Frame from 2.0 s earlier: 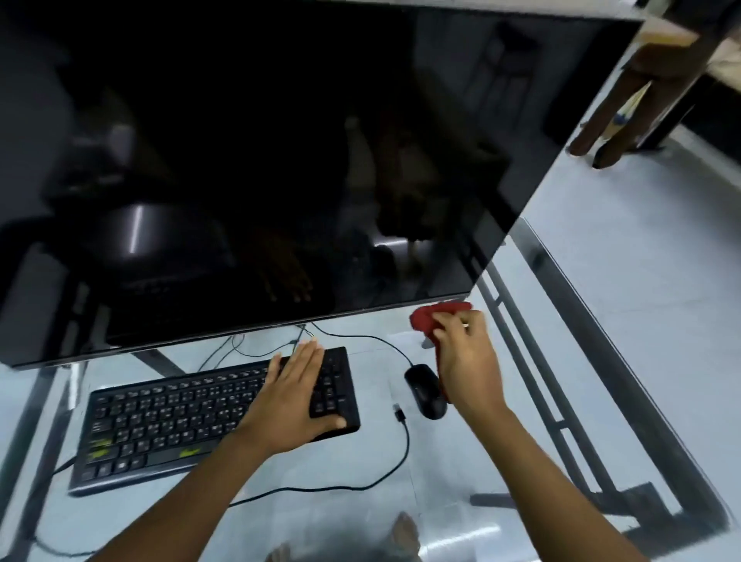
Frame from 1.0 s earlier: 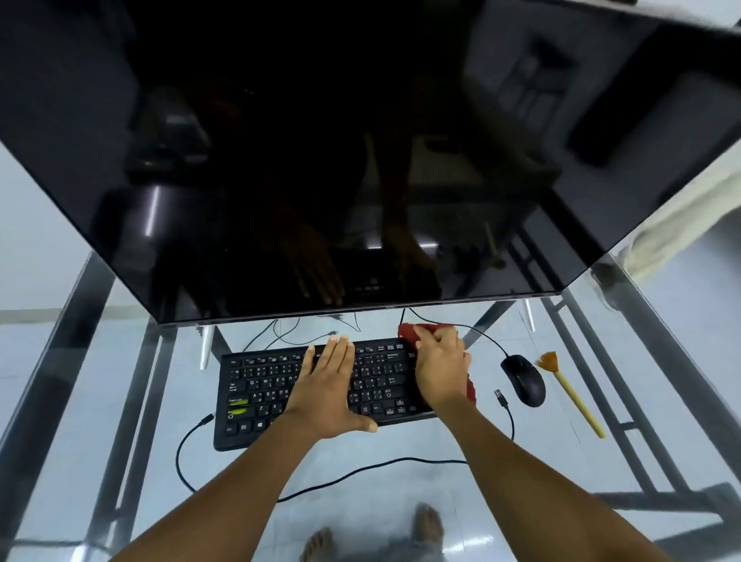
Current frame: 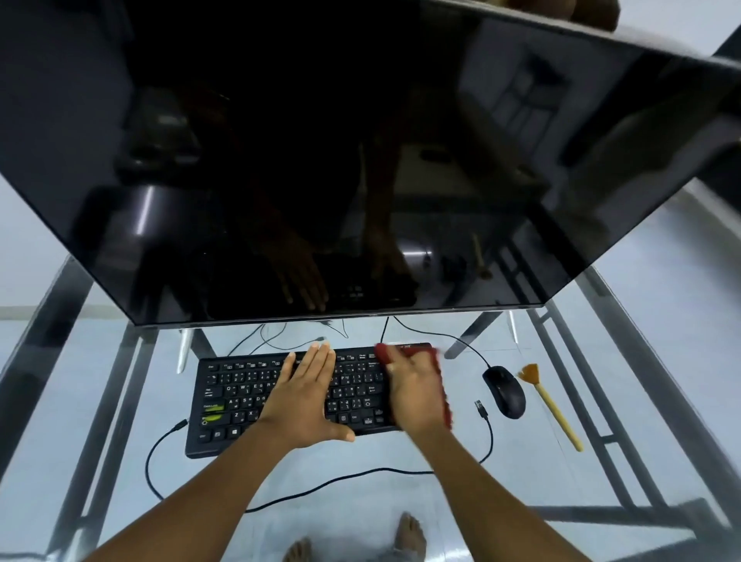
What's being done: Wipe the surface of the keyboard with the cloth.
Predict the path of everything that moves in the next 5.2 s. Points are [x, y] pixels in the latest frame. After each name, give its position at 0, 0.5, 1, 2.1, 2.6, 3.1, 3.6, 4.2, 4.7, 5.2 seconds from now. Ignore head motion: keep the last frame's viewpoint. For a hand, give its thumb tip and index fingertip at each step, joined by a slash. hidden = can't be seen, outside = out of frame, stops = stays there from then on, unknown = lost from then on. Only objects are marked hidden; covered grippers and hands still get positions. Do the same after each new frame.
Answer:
red cloth: [417, 371] [419, 383] [407, 413] [403, 364] [416, 355] [393, 375] [418, 373] [411, 373] [390, 365] [420, 358]
right hand: [390, 363]/[378, 348] [388, 399]/[399, 385] [389, 454]/[381, 438] [375, 360]/[370, 340] [403, 354]/[400, 344] [364, 391]/[354, 376] [397, 386]/[393, 371] [400, 379]/[395, 370] [358, 372]/[357, 363] [381, 372]/[392, 363]

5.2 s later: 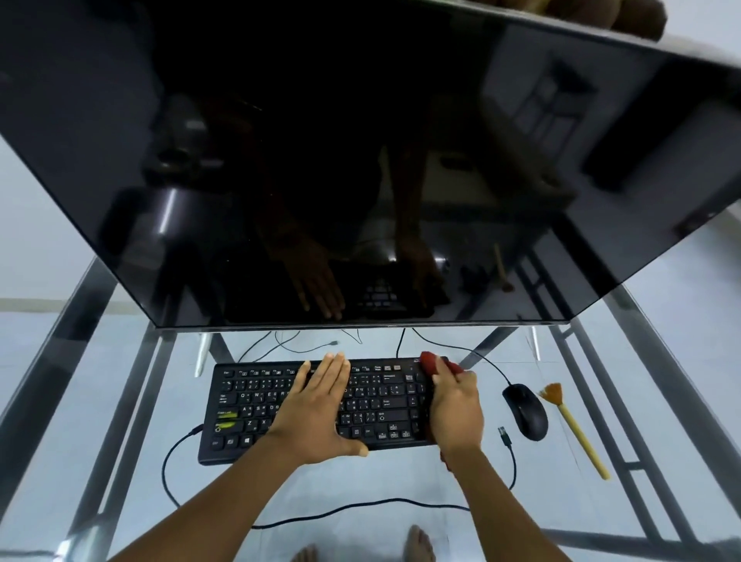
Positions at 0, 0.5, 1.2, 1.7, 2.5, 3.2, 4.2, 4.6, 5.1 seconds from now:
red cloth: [438, 373] [411, 411] [433, 406] [363, 390] [320, 385] [292, 405] [306, 377] [313, 367] [255, 406]
left hand: [373, 447]/[347, 355] [372, 448]/[347, 356] [298, 389]/[267, 340] [242, 409]/[222, 364] [262, 452]/[218, 363] [262, 454]/[220, 364] [257, 453]/[218, 363] [252, 453]/[215, 361] [245, 457]/[208, 368]
right hand: [398, 386]/[409, 377] [377, 444]/[408, 440] [409, 418]/[409, 417] [317, 397]/[326, 405] [280, 421]/[298, 400] [257, 435]/[288, 426] [309, 383]/[293, 358] [315, 375]/[306, 349] [218, 455]/[245, 447]

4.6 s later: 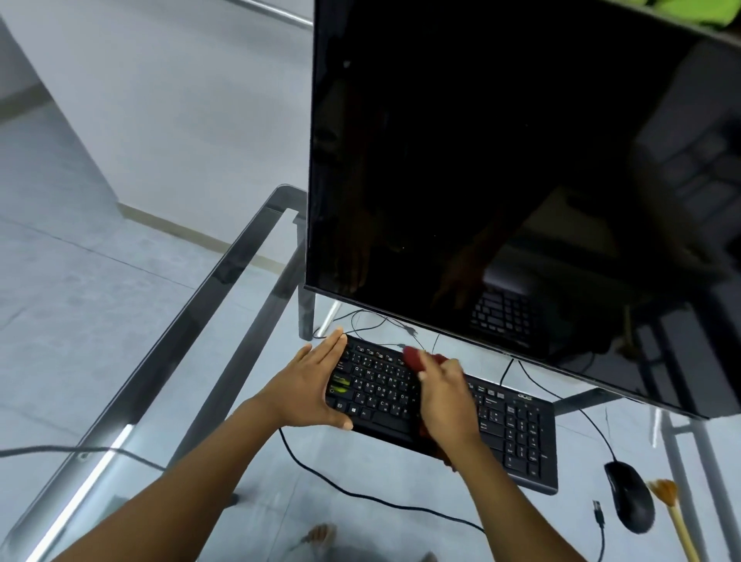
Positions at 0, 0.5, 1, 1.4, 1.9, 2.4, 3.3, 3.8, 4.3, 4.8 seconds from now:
red cloth: [424, 365] [372, 382] [354, 354] [359, 359] [396, 372] [376, 349] [371, 401] [394, 379] [401, 354] [373, 354]
left hand: [359, 422]/[345, 329] [354, 424]/[339, 333] [356, 420]/[334, 329] [353, 424]/[334, 329] [359, 433]/[339, 340] [353, 423]/[336, 332] [345, 360]/[352, 331] [368, 421]/[345, 332] [364, 432]/[341, 329] [366, 431]/[342, 326]
right hand: [424, 373]/[421, 346] [334, 412]/[355, 415] [344, 366]/[329, 367] [326, 391]/[348, 382] [398, 382]/[390, 361] [378, 350]/[370, 335] [353, 440]/[326, 411] [373, 399]/[368, 379] [385, 359]/[374, 338] [346, 372]/[354, 365]

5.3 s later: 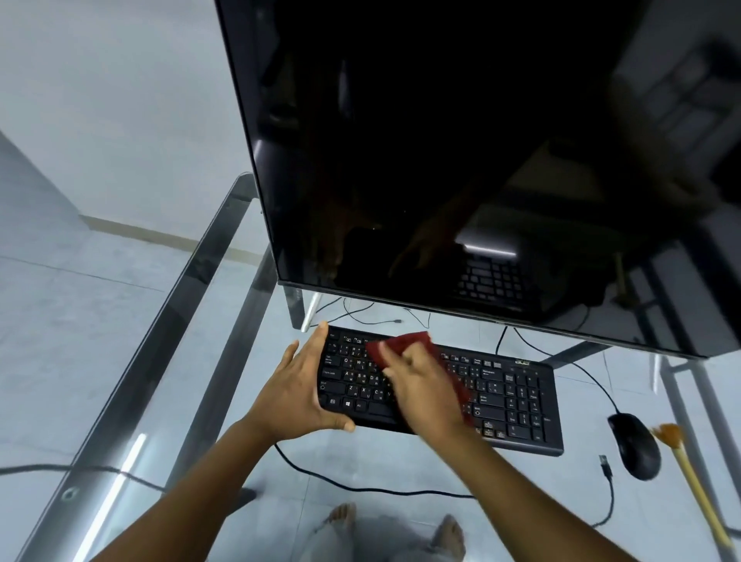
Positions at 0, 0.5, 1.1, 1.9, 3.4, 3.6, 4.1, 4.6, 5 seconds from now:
red cloth: [411, 353] [376, 390] [371, 358] [468, 379] [544, 377] [552, 377] [526, 408] [548, 379] [538, 381]
left hand: [362, 427]/[324, 320] [363, 429]/[327, 321] [362, 428]/[326, 322] [381, 407]/[359, 322] [488, 431]/[469, 348] stops
right hand: [384, 359]/[384, 347] [346, 426]/[373, 413] [327, 375]/[337, 389] [448, 388]/[449, 381] [515, 377]/[516, 348] [542, 382]/[542, 355] [497, 439]/[490, 407] [540, 373]/[539, 356] [497, 375]/[501, 350]

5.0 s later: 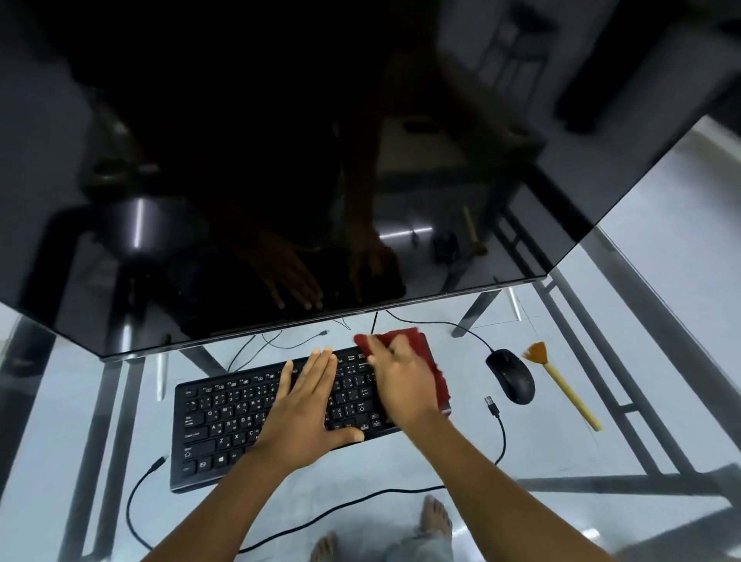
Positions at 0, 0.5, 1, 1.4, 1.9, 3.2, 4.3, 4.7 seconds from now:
red cloth: [408, 353] [373, 400] [349, 380] [298, 390] [245, 396] [340, 396] [406, 347] [408, 364]
left hand: [366, 430]/[332, 349] [303, 451]/[263, 373] [301, 453]/[263, 378] [286, 451]/[246, 369] [234, 463]/[181, 379] [273, 448]/[231, 366] [357, 421]/[322, 358] [359, 430]/[324, 362]
right hand: [370, 364]/[368, 338] [368, 425]/[345, 410] [315, 408]/[307, 378] [277, 422]/[261, 395] [241, 408]/[222, 392] [340, 411]/[335, 392] [411, 344]/[402, 323] [391, 391]/[385, 361]

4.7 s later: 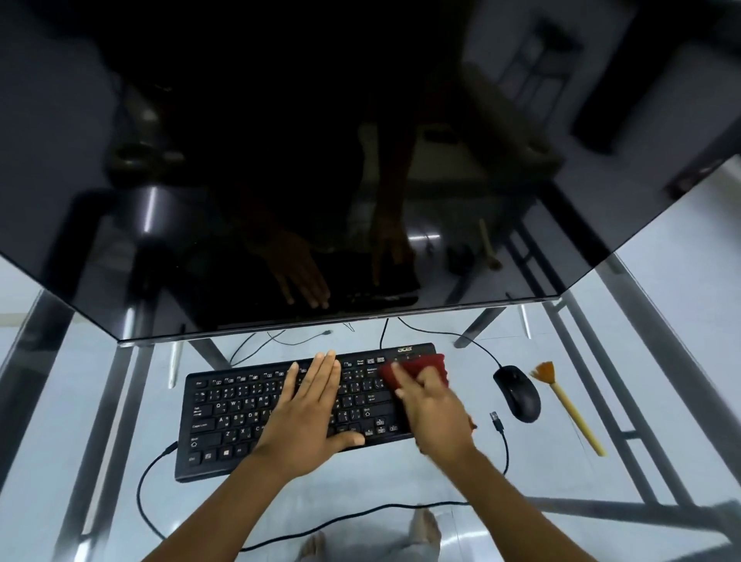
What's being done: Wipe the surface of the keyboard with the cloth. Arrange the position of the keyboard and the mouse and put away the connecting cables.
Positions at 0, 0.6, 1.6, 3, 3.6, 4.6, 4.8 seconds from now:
red cloth: [419, 373] [415, 437] [637, 411] [615, 401] stops
black keyboard: [314, 408] [314, 408] [314, 408] [326, 404] [322, 364] [319, 355] [317, 354]
left hand: [366, 434]/[334, 364] [386, 399]/[383, 387] [618, 380]/[601, 371] [265, 465]/[213, 401] [255, 415]/[201, 361] [234, 398]/[196, 363] [231, 393]/[194, 358]
right hand: [399, 398]/[394, 368] [407, 411]/[392, 388] [642, 371]/[641, 371] [406, 436]/[432, 363] [407, 393]/[421, 345] [416, 369]/[430, 338] [413, 364]/[430, 332]

